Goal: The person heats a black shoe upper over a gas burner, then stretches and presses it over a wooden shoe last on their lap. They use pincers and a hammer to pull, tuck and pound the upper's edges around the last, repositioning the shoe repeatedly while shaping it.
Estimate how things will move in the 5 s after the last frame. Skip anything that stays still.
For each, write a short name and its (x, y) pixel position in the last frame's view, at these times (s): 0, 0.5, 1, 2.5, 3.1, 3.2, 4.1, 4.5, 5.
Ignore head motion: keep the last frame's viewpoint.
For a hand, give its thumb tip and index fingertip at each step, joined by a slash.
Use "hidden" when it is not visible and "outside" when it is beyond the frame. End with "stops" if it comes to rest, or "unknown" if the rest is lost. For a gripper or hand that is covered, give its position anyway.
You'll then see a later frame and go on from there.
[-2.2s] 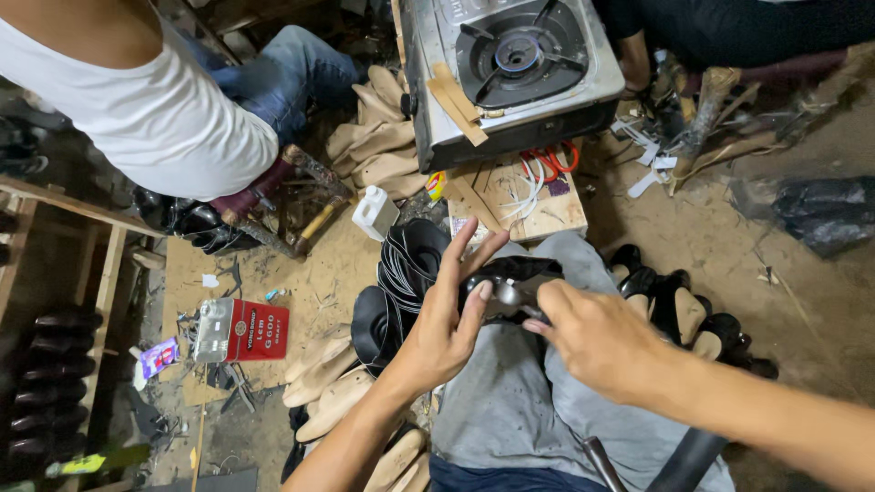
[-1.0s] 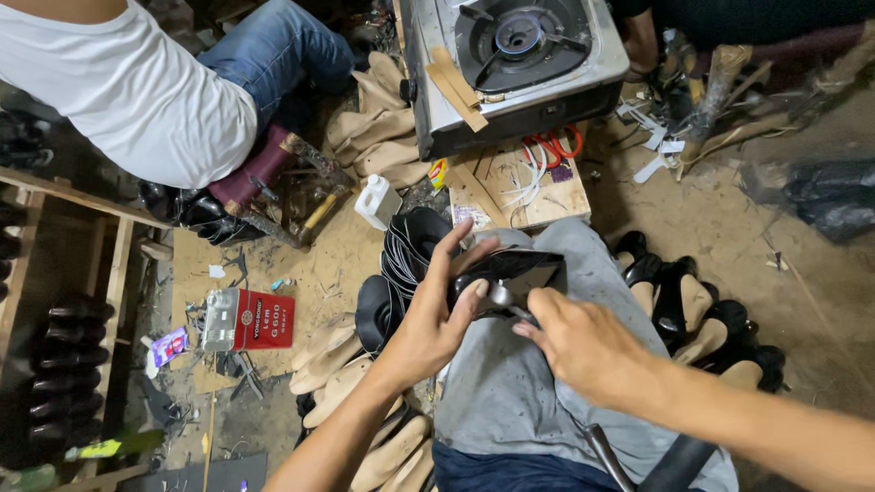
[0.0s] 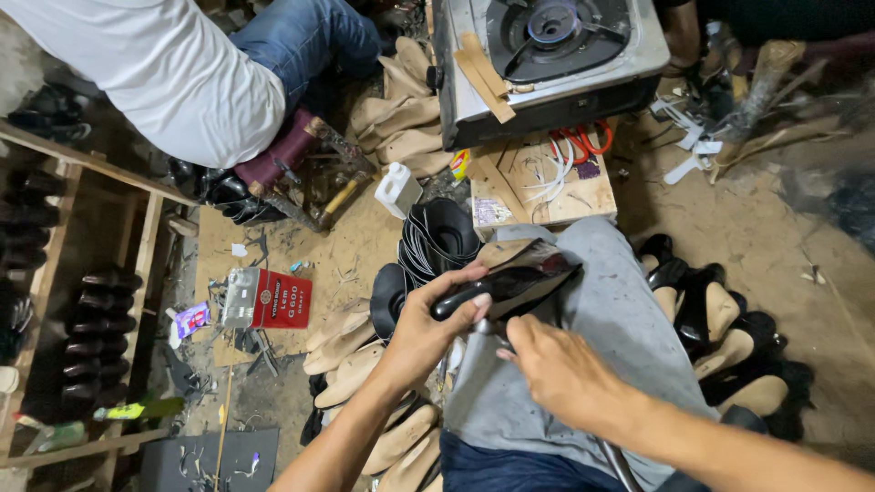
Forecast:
black shoe upper on wooden last: (509, 280) (498, 276) (574, 324) (582, 334) (583, 335) (584, 333) (576, 339) stops
metal lasting pincers: (498, 335) (528, 448) (556, 473) stops
black-handled cobbler's hammer: (697, 469) (697, 469) (711, 451) (652, 317) (623, 283) (638, 265) (742, 303) (673, 291) (742, 329)
left hand: (480, 302)/(485, 274) (478, 287)/(470, 252) (557, 217)/(597, 243) (553, 211)/(602, 246) (552, 210)/(597, 243) (550, 211)/(596, 244) (535, 228)/(581, 256) (538, 228)/(581, 256) (541, 220)/(597, 256)
right hand: (509, 352)/(523, 340) (603, 448)/(589, 411) (708, 469)/(706, 428) (630, 327)/(641, 302) (605, 287)/(629, 274) (615, 287)/(632, 280) (726, 306)/(700, 322) (657, 304)/(652, 319) (707, 314)/(696, 302)

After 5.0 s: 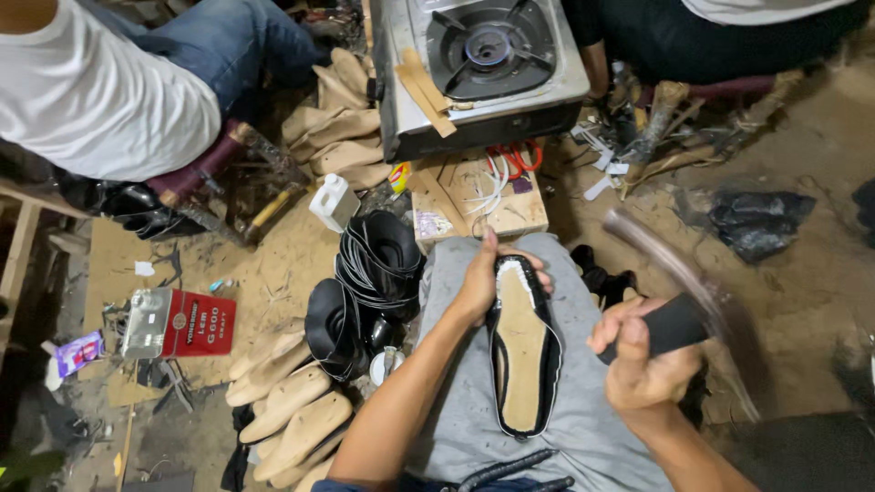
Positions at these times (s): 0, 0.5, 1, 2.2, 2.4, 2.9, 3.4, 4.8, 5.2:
black shoe upper on wooden last: (522, 346) (521, 346) (504, 353) (558, 308) (548, 327) (526, 321) (530, 329) (485, 312) (437, 260)
black-handled cobbler's hammer: (673, 325) (560, 290) (623, 440) (665, 421) (665, 421) (665, 421) (665, 421) (665, 421) (578, 428)
left hand: (483, 231)/(535, 266) (483, 227)/(530, 263) (472, 274)/(489, 288) (531, 260)/(516, 204) (498, 249)/(503, 205) (473, 248)/(475, 195) (466, 216)/(490, 213) (427, 241)/(482, 227) (422, 239)/(428, 208)
right hand: (639, 315)/(628, 305) (536, 309)/(549, 285) (623, 434)/(618, 410) (564, 380)/(596, 323) (597, 379)/(540, 341) (577, 375)/(530, 331) (577, 389)/(541, 347) (551, 351)/(542, 327) (610, 440)/(611, 416)

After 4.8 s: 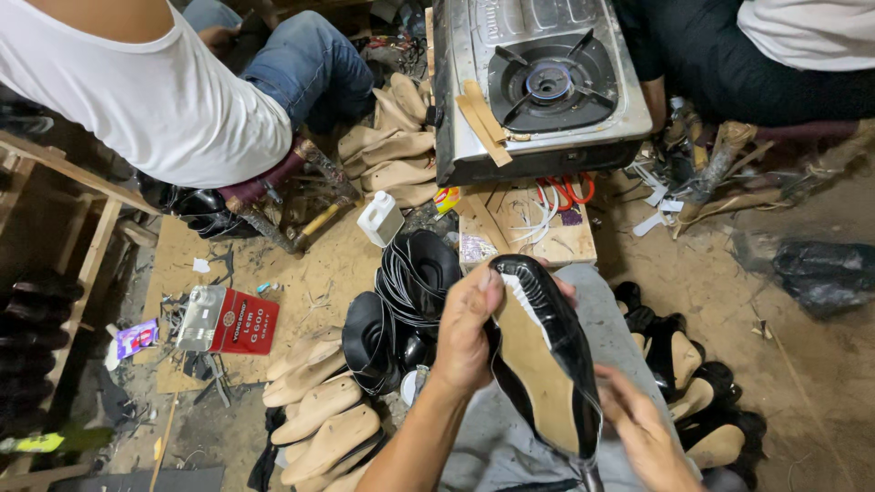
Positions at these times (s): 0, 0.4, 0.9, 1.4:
black shoe upper on wooden last: (541, 355) (492, 295) (511, 303) (513, 309)
black-handled cobbler's hammer: (592, 477) (617, 481) (704, 363) (588, 291)
left hand: (489, 279)/(542, 268) (479, 273)/(486, 243) (524, 286)/(518, 265) (524, 286)/(514, 241)
right hand: (598, 397)/(588, 369) outside/(654, 472) (687, 407)/(678, 366) (568, 324)/(570, 282)

